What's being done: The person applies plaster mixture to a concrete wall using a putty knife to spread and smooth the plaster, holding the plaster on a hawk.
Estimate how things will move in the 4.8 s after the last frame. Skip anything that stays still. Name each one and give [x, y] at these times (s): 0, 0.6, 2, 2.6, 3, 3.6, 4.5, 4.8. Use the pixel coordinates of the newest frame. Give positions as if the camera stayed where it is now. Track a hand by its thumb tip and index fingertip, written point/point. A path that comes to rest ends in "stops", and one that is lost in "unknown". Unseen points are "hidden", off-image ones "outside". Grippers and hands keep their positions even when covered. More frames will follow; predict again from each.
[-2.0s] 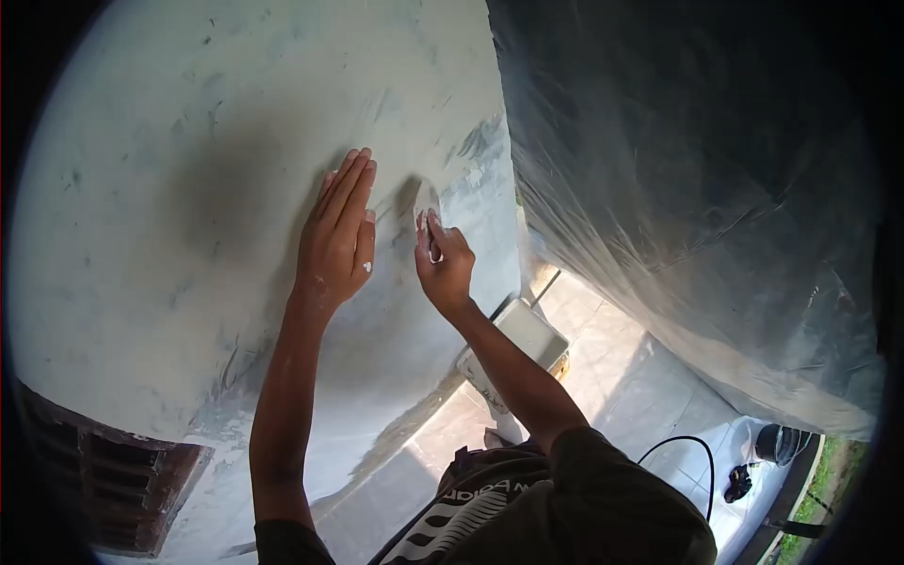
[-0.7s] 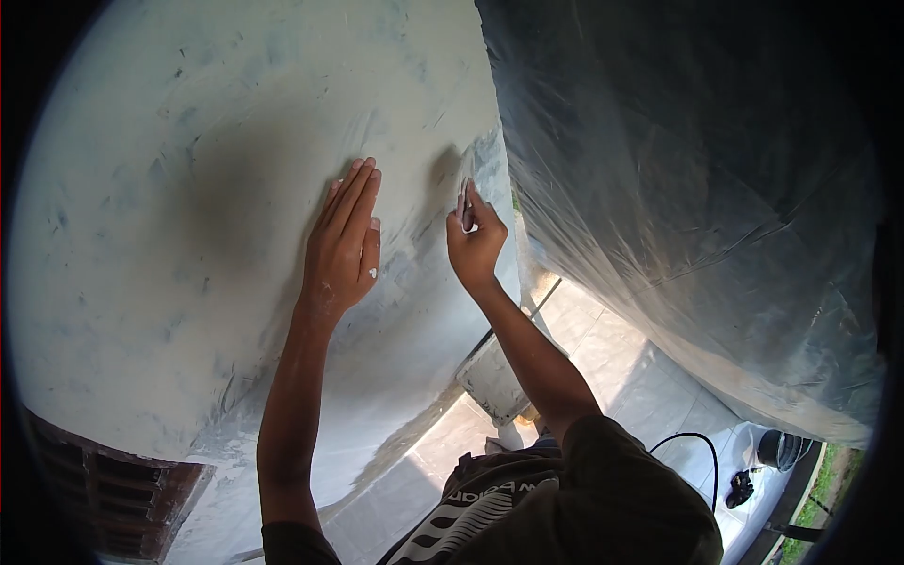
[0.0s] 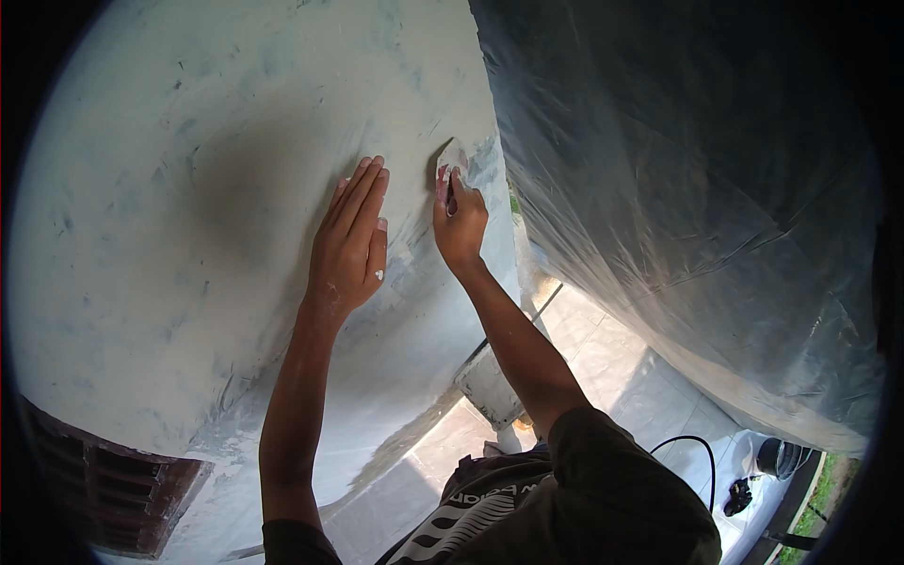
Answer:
red plaster-covered putty scraper: [452, 167] [439, 135] [392, 263] [383, 274] [408, 225] [426, 197] [382, 272] [431, 237]
right hand: [439, 204]/[451, 173] [430, 168]/[444, 137] [388, 291]/[388, 265] [382, 302]/[385, 279] [401, 254]/[411, 223] [417, 233]/[429, 202] [371, 304]/[382, 274] [418, 267]/[429, 232]

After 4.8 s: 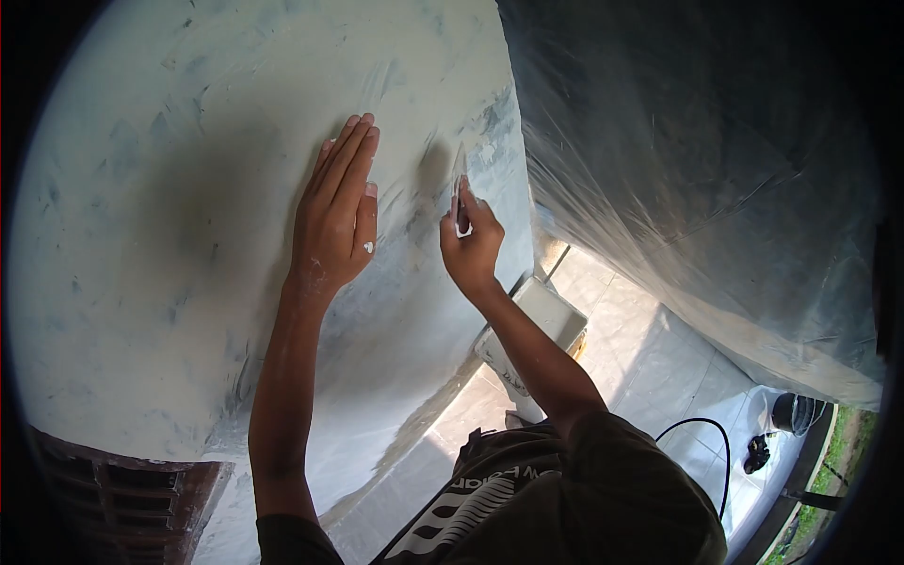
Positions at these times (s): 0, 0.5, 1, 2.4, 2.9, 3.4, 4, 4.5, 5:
red plaster-covered putty scraper: [460, 184] [394, 248] [461, 139] [404, 174] [466, 136] [425, 215] [458, 236] [532, 233] [552, 289]
left hand: [358, 187]/[372, 131] [372, 184]/[388, 130] [363, 191]/[378, 137] [359, 175]/[380, 113] unknown
right hand: [448, 216]/[460, 178] [388, 284]/[395, 248] [451, 169]/[463, 142] [391, 216]/[405, 180] [456, 165]/[467, 135] [419, 255]/[426, 215] [464, 251]/[455, 236] [542, 244]/[535, 232] [559, 297]/[554, 291]

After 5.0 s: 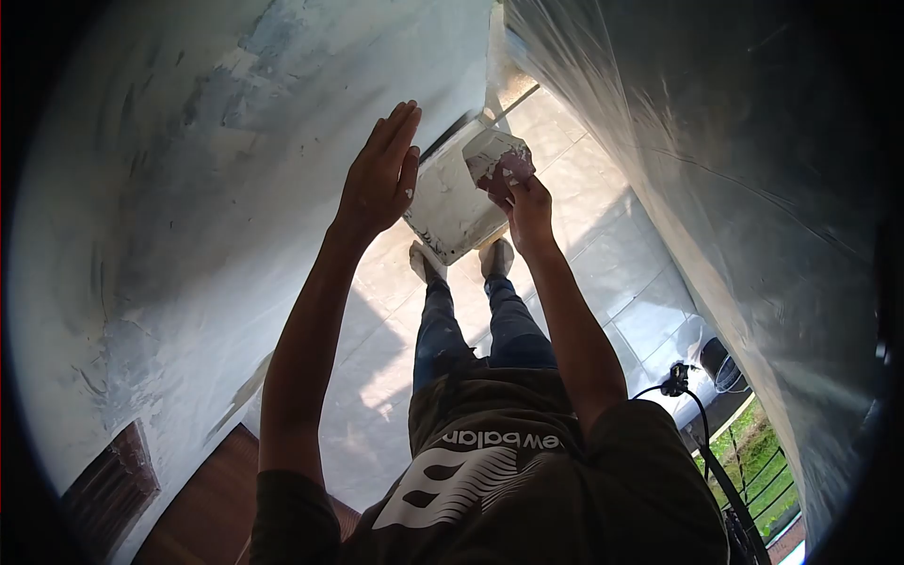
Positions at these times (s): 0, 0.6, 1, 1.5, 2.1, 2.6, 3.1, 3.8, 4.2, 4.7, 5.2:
red plaster-covered putty scraper: [499, 161] [459, 180] [451, 176] [450, 180] [473, 158] [490, 165] [504, 163] [549, 108] outside outside outside
left hand: [410, 149]/[419, 110] [416, 185]/[419, 164] [419, 191]/[421, 173] [414, 203]/[415, 186] unknown
right hand: [507, 176]/[502, 162] [462, 188]/[464, 188] [452, 181]/[454, 185] [448, 186]/[450, 184] [467, 164]/[469, 156] [492, 176]/[489, 174] [518, 181]/[510, 169] [562, 144]/[550, 117] outside outside outside

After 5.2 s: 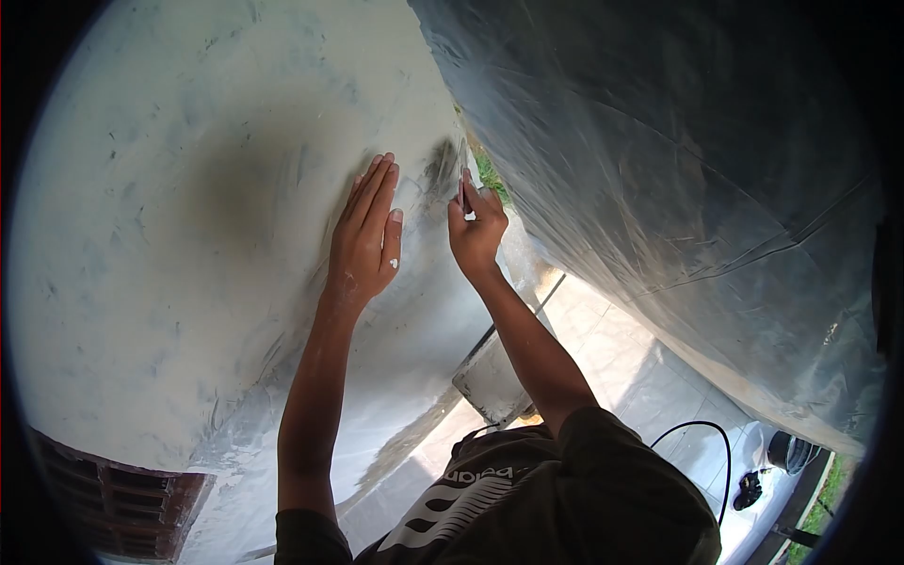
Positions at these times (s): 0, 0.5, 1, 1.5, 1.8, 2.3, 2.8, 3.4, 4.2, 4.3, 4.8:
red plaster-covered putty scraper: [465, 172] [428, 216] [418, 232] [407, 234] [459, 165] [457, 174] [434, 191] [453, 158] [444, 152] [421, 195] [415, 203]
left hand: [388, 212]/[393, 166] [382, 208]/[386, 162] [378, 199]/[384, 156] [382, 194]/[388, 150] [374, 192]/[382, 149] [369, 185]/[385, 144] [366, 187]/[383, 145] [364, 188]/[381, 145] [370, 191]/[387, 148] [372, 189]/[391, 146] [382, 190]/[401, 147]
right hand: [455, 201]/[460, 174] [427, 242]/[430, 212] [421, 254]/[426, 225] [409, 256]/[411, 231] [446, 198]/[453, 176] [445, 207]/[450, 179] [428, 225]/[435, 195] [444, 194]/[451, 164] [436, 187]/[440, 162] [418, 229]/[418, 203] [407, 238]/[409, 212]

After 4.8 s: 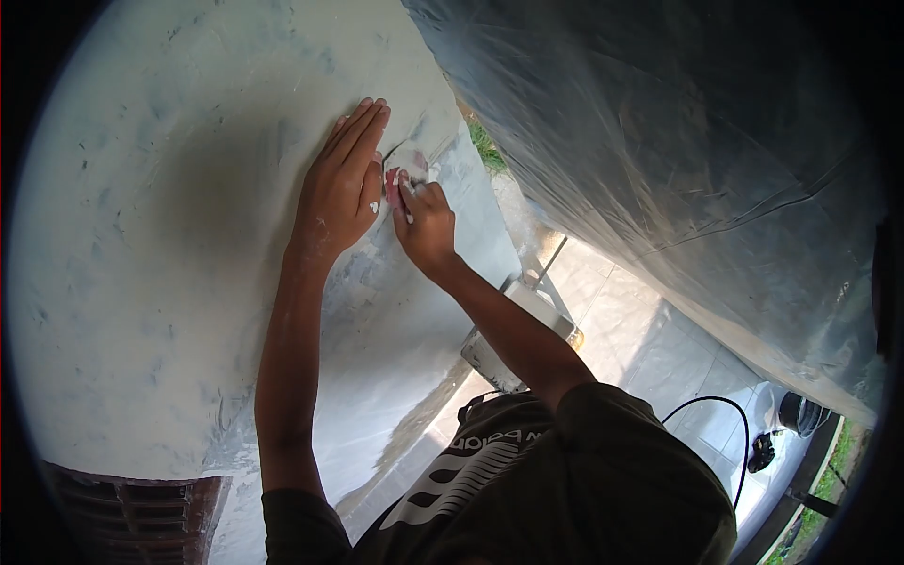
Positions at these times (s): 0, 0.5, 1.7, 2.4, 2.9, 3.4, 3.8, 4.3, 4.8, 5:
red plaster-covered putty scraper: [405, 171] [494, 90] [427, 167] [407, 205] [406, 185] [415, 159] [447, 132] [428, 153] [400, 183] [419, 127]
left hand: [367, 158]/[383, 110] [353, 164]/[372, 119] [355, 173]/[375, 126] unknown
right hand: [400, 209]/[400, 180] [499, 102]/[493, 83] [428, 200]/[426, 175] [411, 235]/[409, 207] [399, 222]/[402, 194] [405, 197]/[409, 168] [431, 172]/[436, 142] [422, 191]/[422, 159] [400, 219]/[398, 189] [408, 169]/[409, 143]

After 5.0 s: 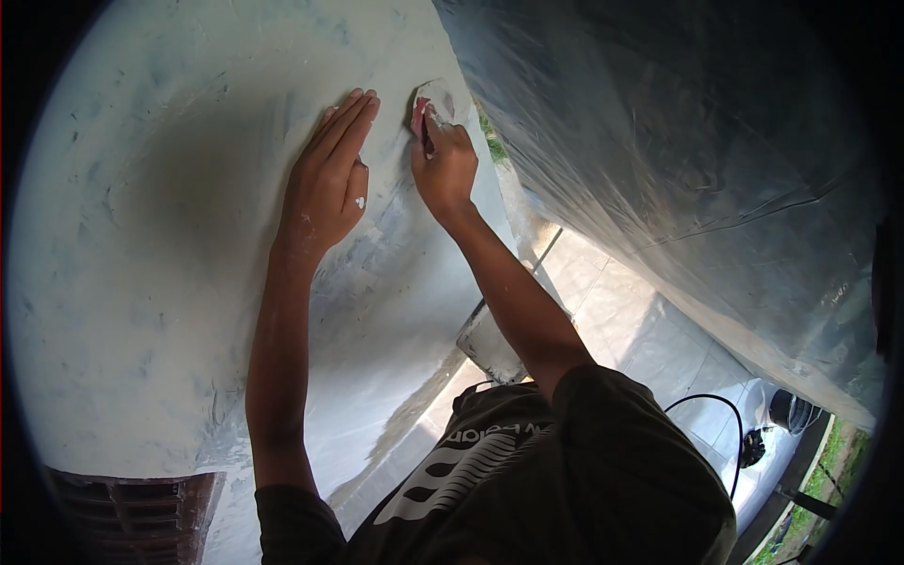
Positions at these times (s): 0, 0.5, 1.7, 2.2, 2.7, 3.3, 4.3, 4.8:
red plaster-covered putty scraper: [431, 109] [444, 101] [414, 119] [433, 108] [427, 136] [435, 125] [421, 223] [424, 126]
left hand: [339, 158]/[376, 99] [340, 161]/[368, 105] [325, 176]/[353, 117] [319, 181]/[352, 118] [317, 183]/[347, 119] [304, 179]/[336, 116] [269, 129]/[307, 80] [284, 130]/[327, 80]
right hand: [417, 150]/[419, 124] [429, 144]/[432, 115] [402, 164]/[403, 133] [415, 158]/[418, 128] [419, 180]/[419, 152] [426, 166]/[426, 136] [431, 231]/[425, 218] [422, 158]/[426, 131]

